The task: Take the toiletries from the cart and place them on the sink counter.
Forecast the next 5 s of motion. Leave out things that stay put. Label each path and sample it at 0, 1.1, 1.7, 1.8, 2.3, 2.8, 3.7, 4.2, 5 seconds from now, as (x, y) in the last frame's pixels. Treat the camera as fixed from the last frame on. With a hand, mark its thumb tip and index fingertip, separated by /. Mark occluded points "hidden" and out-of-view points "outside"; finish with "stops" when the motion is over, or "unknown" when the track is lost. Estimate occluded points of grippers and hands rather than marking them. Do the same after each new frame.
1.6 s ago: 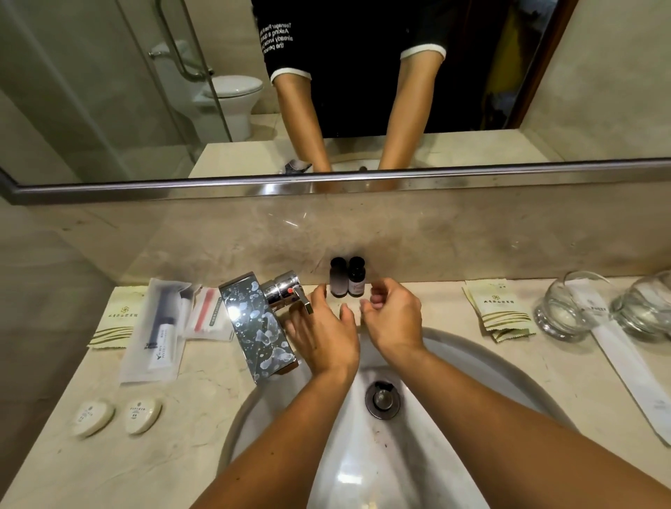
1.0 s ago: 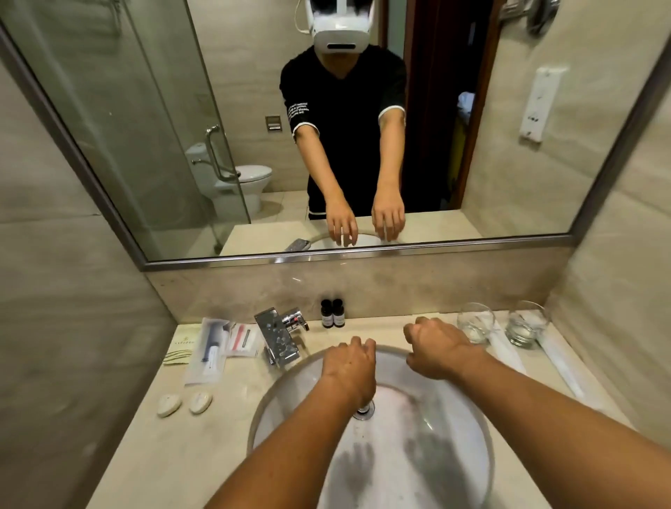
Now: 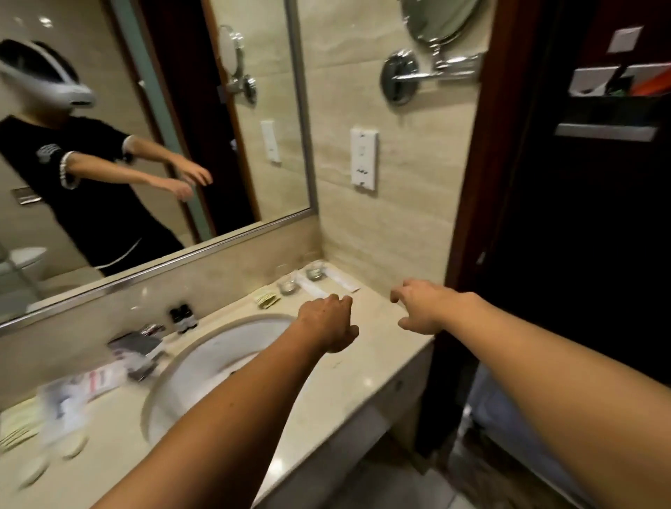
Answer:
left hand: (357, 324)/(343, 307) outside outside outside outside outside outside outside outside
right hand: (400, 318)/(392, 298) outside outside outside outside outside outside outside outside

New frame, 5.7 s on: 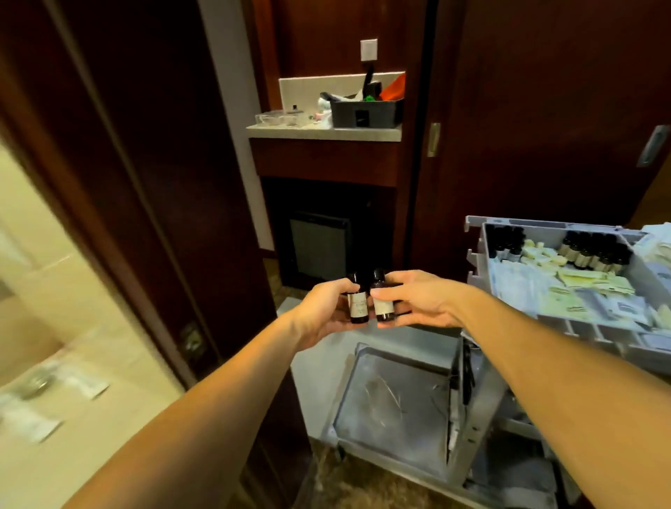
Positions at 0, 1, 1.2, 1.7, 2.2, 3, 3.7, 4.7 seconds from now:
small dark toiletry bottle: (358, 300) outside outside outside outside outside outside outside
small dark toiletry bottle: (383, 298) outside outside outside outside outside outside outside
left hand: (356, 290)/(369, 294) outside outside outside outside outside outside outside
right hand: (371, 298)/(364, 292) outside outside outside outside outside outside outside

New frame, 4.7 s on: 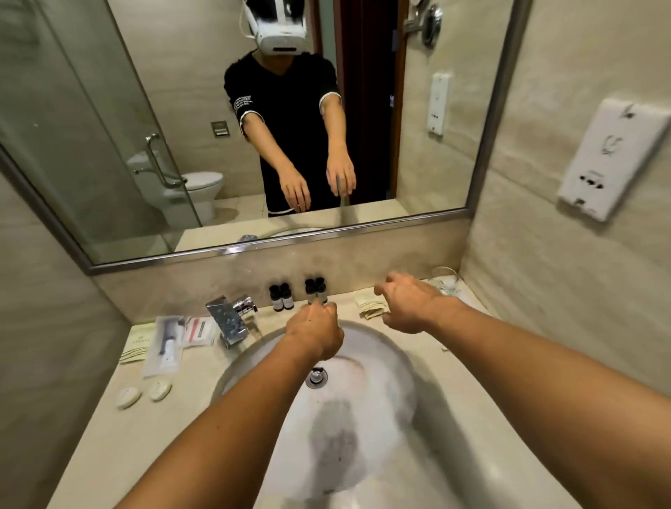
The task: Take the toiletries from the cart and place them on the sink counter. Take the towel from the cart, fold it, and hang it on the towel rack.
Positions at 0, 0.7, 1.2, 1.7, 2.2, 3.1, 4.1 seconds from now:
left hand: (337, 322)/(328, 311) (417, 395)/(408, 353) outside/(658, 506) outside unknown
right hand: (382, 312)/(375, 292) (505, 406)/(493, 346) outside unknown

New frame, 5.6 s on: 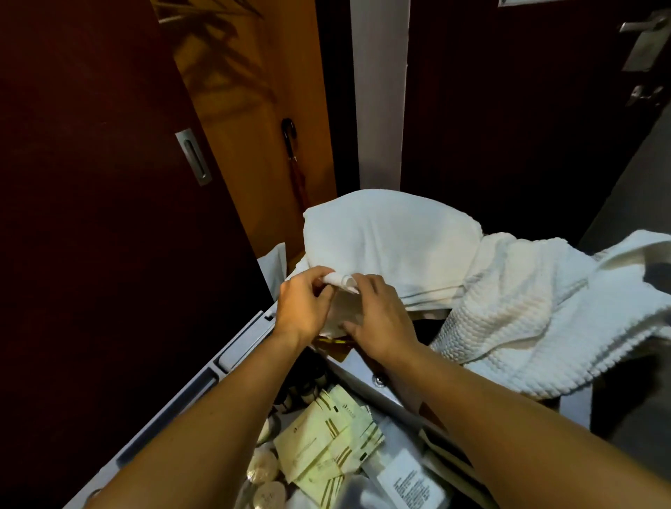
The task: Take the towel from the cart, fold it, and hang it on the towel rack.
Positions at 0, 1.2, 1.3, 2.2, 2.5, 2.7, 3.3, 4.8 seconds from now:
stack of folded white towels: (391, 244) (389, 236) (389, 233) (387, 242) (387, 230) (381, 224) (372, 221) (346, 90)
left hand: (332, 286)/(340, 277) (337, 287)/(330, 296) (336, 286)/(331, 293) (337, 274)/(342, 289) (323, 239)/(331, 240) (312, 225)/(321, 221) (302, 249)/(309, 239) (269, 111)/(286, 63)
right hand: (341, 319)/(350, 278) (372, 272)/(370, 259) (376, 269)/(377, 251) (342, 301)/(344, 287) (379, 302)/(386, 253) (409, 297)/(417, 247) (428, 238)/(437, 221) (389, 109)/(384, 72)

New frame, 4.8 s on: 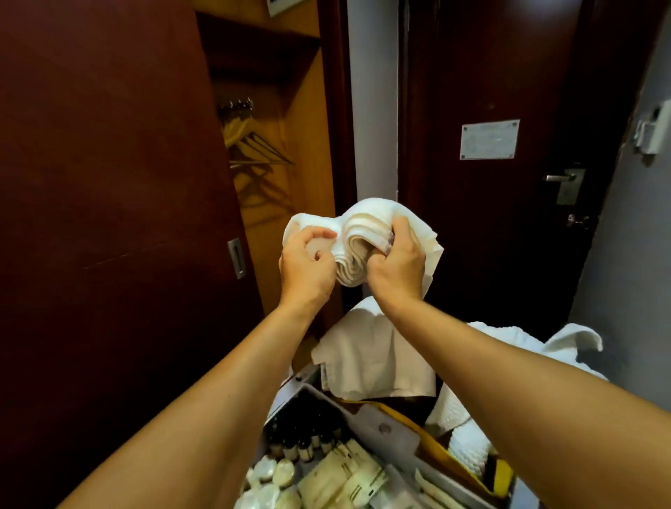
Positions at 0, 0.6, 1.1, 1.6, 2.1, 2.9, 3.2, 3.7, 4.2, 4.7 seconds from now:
stack of folded white towels: (361, 239) (313, 367) outside outside outside outside outside outside outside outside
left hand: (323, 251)/(335, 233) (254, 381)/(270, 365) outside outside outside outside outside outside outside outside
right hand: (383, 252)/(381, 237) (353, 364)/(345, 341) outside outside outside outside outside outside outside outside

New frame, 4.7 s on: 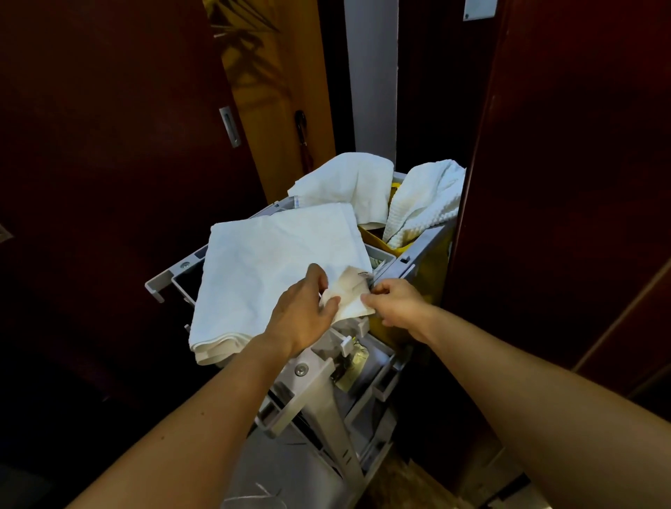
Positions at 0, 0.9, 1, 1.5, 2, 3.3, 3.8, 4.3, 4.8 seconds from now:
left hand: (337, 296)/(328, 289) (340, 309)/(341, 300) (341, 312)/(341, 297) (324, 288)/(325, 293) (331, 284)/(333, 280) (335, 292)/(331, 283) (326, 281)/(326, 278) (325, 278)/(327, 280) (327, 287)/(323, 282)
right hand: (360, 297)/(365, 300) (363, 271)/(359, 301) (362, 286)/(361, 301) (339, 306)/(353, 321) (362, 303)/(371, 309) (365, 293)/(368, 268) (354, 295)/(369, 289) (350, 293)/(369, 290) (361, 291)/(353, 290)

